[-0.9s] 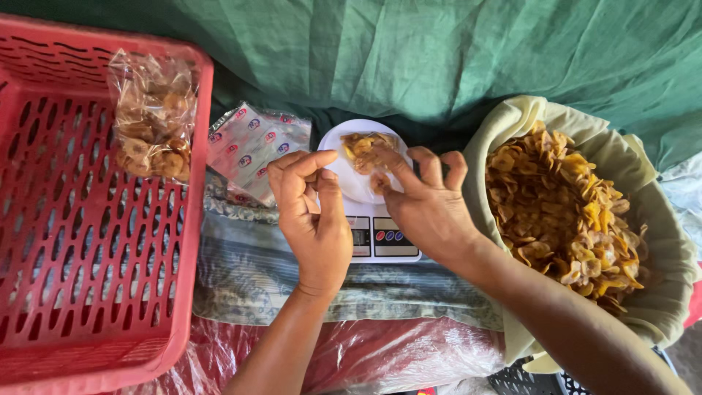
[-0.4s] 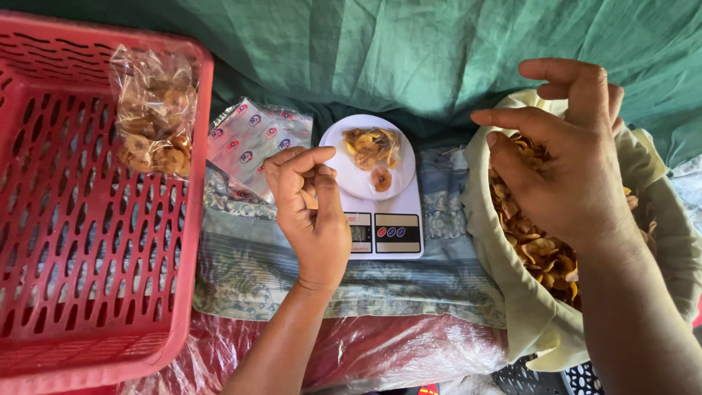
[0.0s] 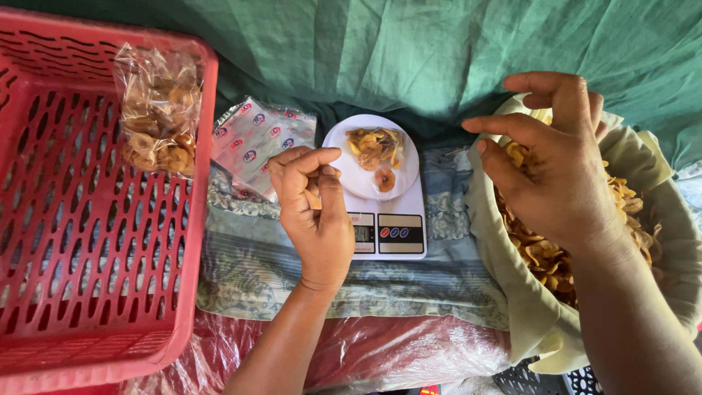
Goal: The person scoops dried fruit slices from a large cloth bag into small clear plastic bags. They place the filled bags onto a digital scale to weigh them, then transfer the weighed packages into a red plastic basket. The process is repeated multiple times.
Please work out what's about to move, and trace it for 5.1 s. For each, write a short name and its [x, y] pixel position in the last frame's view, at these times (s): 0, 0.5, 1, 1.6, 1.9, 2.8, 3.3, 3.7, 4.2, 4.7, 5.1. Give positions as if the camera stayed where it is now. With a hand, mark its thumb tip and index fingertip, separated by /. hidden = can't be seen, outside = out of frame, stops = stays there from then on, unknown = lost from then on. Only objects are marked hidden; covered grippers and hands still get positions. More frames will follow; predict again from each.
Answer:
clear plastic bag filled with fruit slices: [375, 147] [375, 147] [422, 173] [437, 163] [419, 158] [98, 135] [138, 156] [139, 150] stops
small empty clear plastic bag: hidden hidden hidden hidden hidden hidden hidden hidden hidden [302, 166] [423, 154]
left hand: [331, 169]/[334, 154] [378, 211]/[397, 189] [380, 171]/[377, 161] [416, 158]/[369, 73] [401, 172]/[389, 161] [259, 180]/[241, 169] [237, 185]/[205, 168] [245, 170]/[221, 154] [272, 178]/[261, 167] [326, 191]/[295, 144] [373, 173]/[381, 174]
right hand: [480, 153]/[468, 128] [438, 198]/[406, 187] [465, 157]/[464, 154] [501, 139]/[514, 124] [481, 131]/[486, 102] [96, 108]/[71, 98] [155, 181]/[144, 148] [216, 99]/[220, 88] [302, 180]/[280, 173] [316, 173]/[311, 168] [464, 106]/[456, 117]

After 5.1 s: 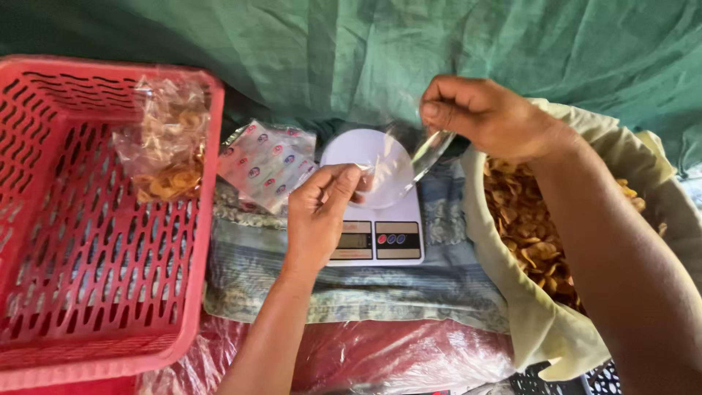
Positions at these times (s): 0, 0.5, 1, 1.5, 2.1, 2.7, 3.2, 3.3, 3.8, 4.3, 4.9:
small empty clear plastic bag: [397, 156] [432, 201] [434, 210] [442, 188] [458, 221] [460, 186] [465, 210] [471, 204] [476, 209] [465, 202] [507, 217]
pinch of yellow fruit slices: hidden hidden hidden hidden hidden hidden hidden hidden [528, 219] [519, 226] [503, 239]
left hand: [352, 173]/[362, 175] [433, 187]/[420, 188] [433, 174]/[431, 193] [463, 212]/[435, 210] [460, 199]/[444, 177] [450, 196]/[445, 161] [450, 223]/[460, 209] [453, 221]/[465, 206] [452, 216]/[469, 190] [460, 211]/[477, 181] [522, 266]/[486, 147]
right hand: [428, 112]/[426, 122] [440, 185]/[438, 140] [429, 164]/[455, 177] [444, 179]/[450, 186] [475, 199]/[472, 193] [494, 192]/[493, 178] [497, 207]/[483, 198] [521, 197]/[507, 186] [522, 213]/[527, 208] [485, 216]/[476, 208] [540, 231]/[521, 216]

